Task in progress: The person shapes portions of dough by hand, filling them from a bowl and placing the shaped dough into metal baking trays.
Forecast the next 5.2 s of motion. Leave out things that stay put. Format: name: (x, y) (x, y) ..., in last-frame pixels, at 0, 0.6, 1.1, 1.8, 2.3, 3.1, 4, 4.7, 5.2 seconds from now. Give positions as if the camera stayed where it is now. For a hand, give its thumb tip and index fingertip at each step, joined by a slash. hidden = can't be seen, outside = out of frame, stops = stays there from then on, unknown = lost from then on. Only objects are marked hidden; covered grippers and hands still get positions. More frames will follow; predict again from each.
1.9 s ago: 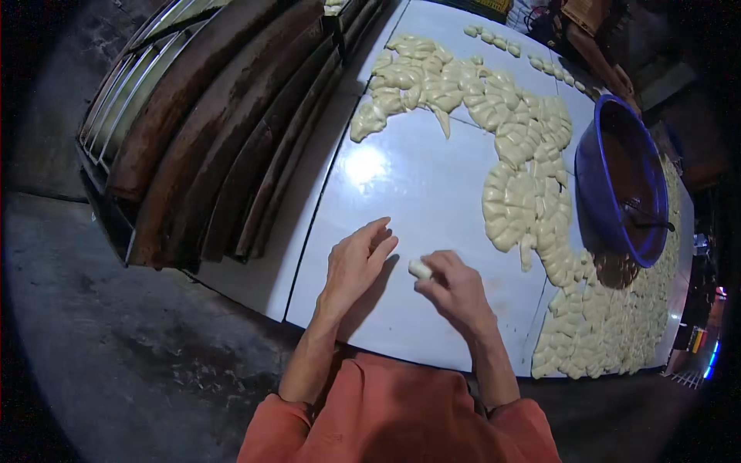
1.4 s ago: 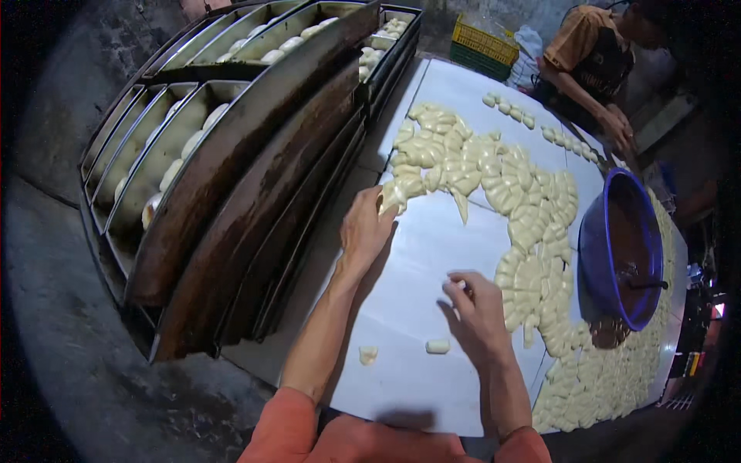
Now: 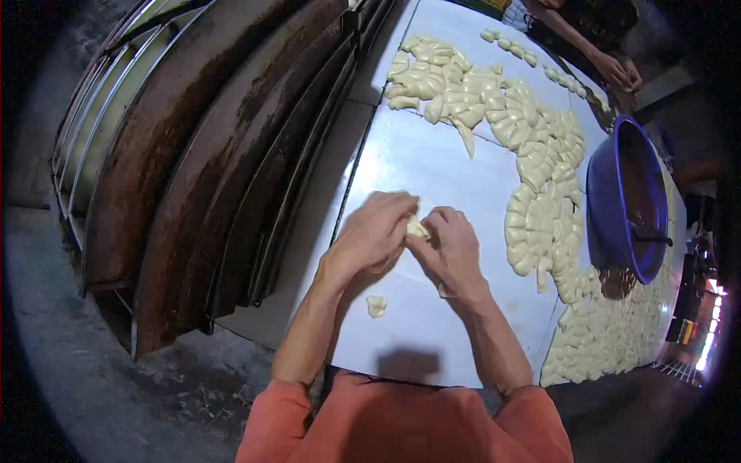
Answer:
lump of pale dough: (415, 229) (396, 233) (404, 238) (422, 243) (413, 235) (387, 244) stops
small dough roll: hidden hidden (432, 224) (449, 227) (480, 238) (558, 274) (613, 220) (519, 248) (477, 256)
left hand: (408, 219)/(413, 201) (400, 240)/(395, 217) (416, 236)/(419, 220) (424, 240)/(429, 204) (416, 239)/(411, 190) (571, 288)/(562, 228) (541, 286)/(533, 269) (499, 242)/(499, 237) (480, 237)/(477, 230)
right hand: (413, 243)/(426, 225) (416, 233)/(418, 224) (422, 226)/(420, 223) (435, 227)/(440, 220) (485, 241)/(482, 222) (567, 270)/(565, 255) (611, 222)/(611, 223) (524, 264)/(532, 239) (481, 257)/(477, 242)

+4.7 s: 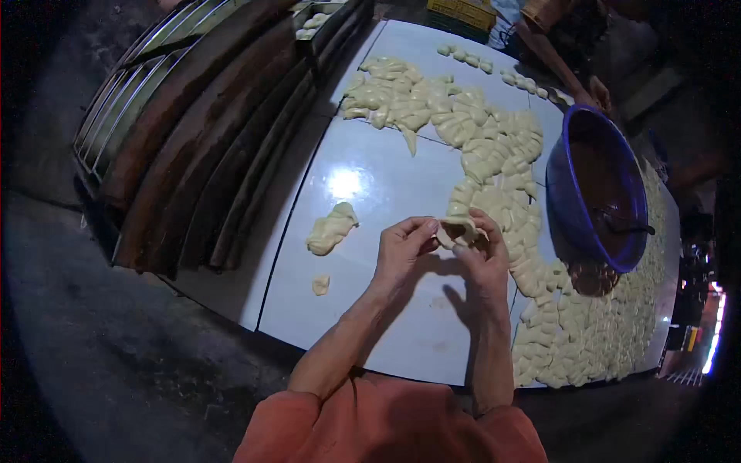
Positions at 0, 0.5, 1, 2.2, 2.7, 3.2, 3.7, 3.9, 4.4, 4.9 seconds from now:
small dough roll: (456, 230) (413, 238) (412, 249) (397, 254) stops
small dough roll: hidden hidden hidden hidden (371, 218) (376, 213) (408, 206) (432, 223) (516, 247) (579, 212)
left hand: (434, 225)/(439, 222) (411, 218)/(414, 215) (409, 244)/(420, 236) (342, 238)/(329, 228) (346, 239)/(335, 203) (361, 226)/(362, 222) (394, 222)/(383, 188) (413, 228)/(412, 223) (533, 270)/(520, 212) (492, 255)/(485, 239)
right hand: (459, 243)/(469, 220) (416, 238)/(414, 226) (413, 242)/(424, 237) (349, 220)/(350, 211) (365, 233)/(362, 219) (363, 221)/(369, 217) (414, 209)/(409, 188) (428, 220)/(428, 213) (536, 238)/(531, 232) (577, 211)/(576, 210)

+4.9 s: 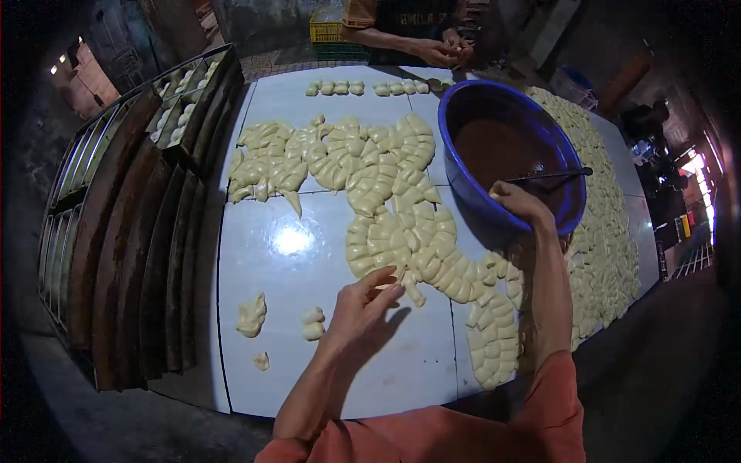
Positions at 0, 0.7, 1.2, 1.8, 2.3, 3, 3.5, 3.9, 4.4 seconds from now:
small dough roll: (313, 331) (313, 331) hidden hidden hidden (315, 338) (303, 362) stops
small dough roll: (313, 315) (313, 315) hidden hidden hidden (312, 326) (295, 350) stops
small dough roll: (494, 192) (403, 261) (321, 283) (322, 297) (326, 322) (331, 334) (318, 350) stops
left hand: (399, 286)/(393, 268) (386, 264)/(407, 261) (320, 287)/(324, 281) (318, 299)/(323, 290) (323, 314)/(333, 308) (318, 340)/(309, 323) (310, 366)/(284, 332) (258, 318)/(247, 311) (261, 316)/(262, 295)
right hand: (492, 192)/(491, 191) (421, 233)/(414, 227) (329, 292)/(327, 281) (327, 308)/(326, 288) (327, 315)/(338, 305) (335, 339)/(338, 328) (323, 352)/(316, 327) (263, 309)/(264, 292) (273, 300)/(267, 292)

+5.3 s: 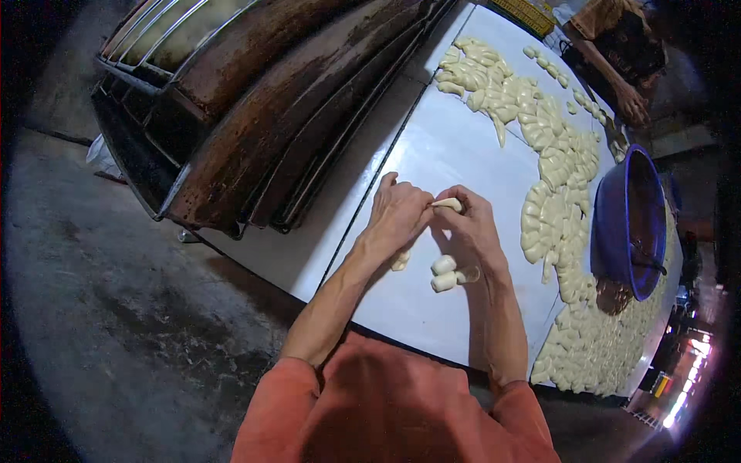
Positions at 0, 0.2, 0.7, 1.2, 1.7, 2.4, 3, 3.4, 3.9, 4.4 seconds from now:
small dough roll: (448, 204) (460, 213) (492, 214) (576, 260) (613, 236) (555, 229) (492, 207) (489, 234) (489, 243) (481, 257)
left hand: (431, 211)/(426, 208) (423, 213)/(425, 204) (489, 226)/(477, 208) (586, 273)/(581, 214) (545, 261)/(542, 238) (542, 221)/(546, 226) (494, 203)/(489, 196) (486, 211)/(486, 210) (485, 234)/(489, 220) (476, 248)/(465, 226)
right hand: (438, 210)/(437, 206) (451, 219)/(452, 212) (493, 218)/(489, 206) (583, 250)/(582, 242) (605, 236)/(605, 237) (570, 222)/(566, 212) (495, 216)/(496, 202) (499, 222)/(491, 221) (492, 236)/(502, 224) (475, 270)/(487, 256)

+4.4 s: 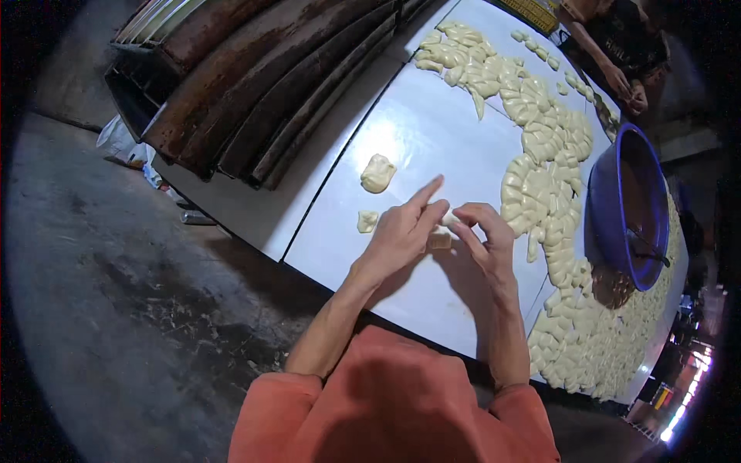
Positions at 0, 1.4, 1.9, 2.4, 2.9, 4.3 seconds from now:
small dough roll: (449, 220) (434, 222) stops
small dough roll: hidden hidden hidden (406, 179) (444, 184) (617, 224)
left hand: (444, 210)/(437, 192) (376, 182)/(380, 175) (374, 180)/(380, 173) (396, 197)/(396, 160) (395, 184)/(399, 158) (563, 264)/(563, 228)
right hand: (446, 236)/(455, 218) (401, 170)/(400, 168) (381, 193)/(385, 174) (395, 183)/(395, 174) (442, 188)/(437, 178) (635, 223)/(630, 220)

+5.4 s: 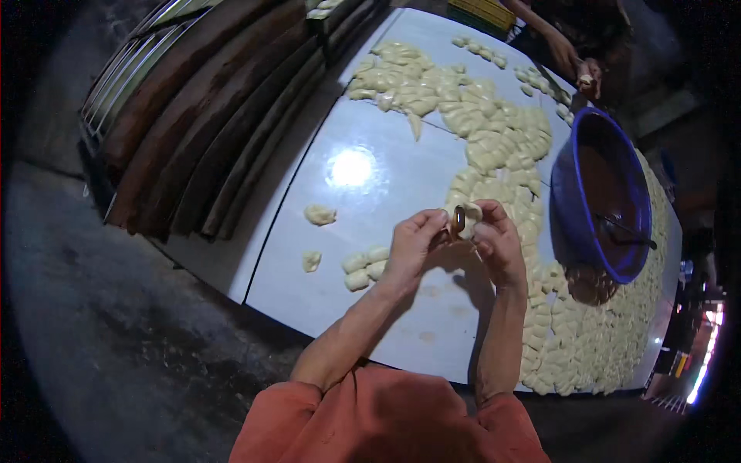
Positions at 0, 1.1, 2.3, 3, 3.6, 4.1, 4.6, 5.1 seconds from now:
lump of pale dough: (320, 214) (320, 214) (326, 214) (350, 249) (341, 262) (362, 308) (414, 256) (454, 253)
small dough roll: (465, 220) (407, 231) (407, 265) hidden hidden (397, 268) (397, 268) hidden
left hand: (443, 213)/(452, 218) (406, 228)/(413, 215) (333, 217)/(316, 195) (345, 247)/(345, 238) (334, 253)/(340, 254) (315, 251)/(316, 247) (342, 278)/(316, 230) (425, 230)/(427, 213)
right hand: (477, 222)/(475, 205) (413, 224)/(417, 215) (422, 258)/(419, 243) (352, 248)/(350, 246) (354, 256)/(350, 250) (361, 302)/(359, 298) (414, 260)/(416, 246) (450, 256)/(458, 248)

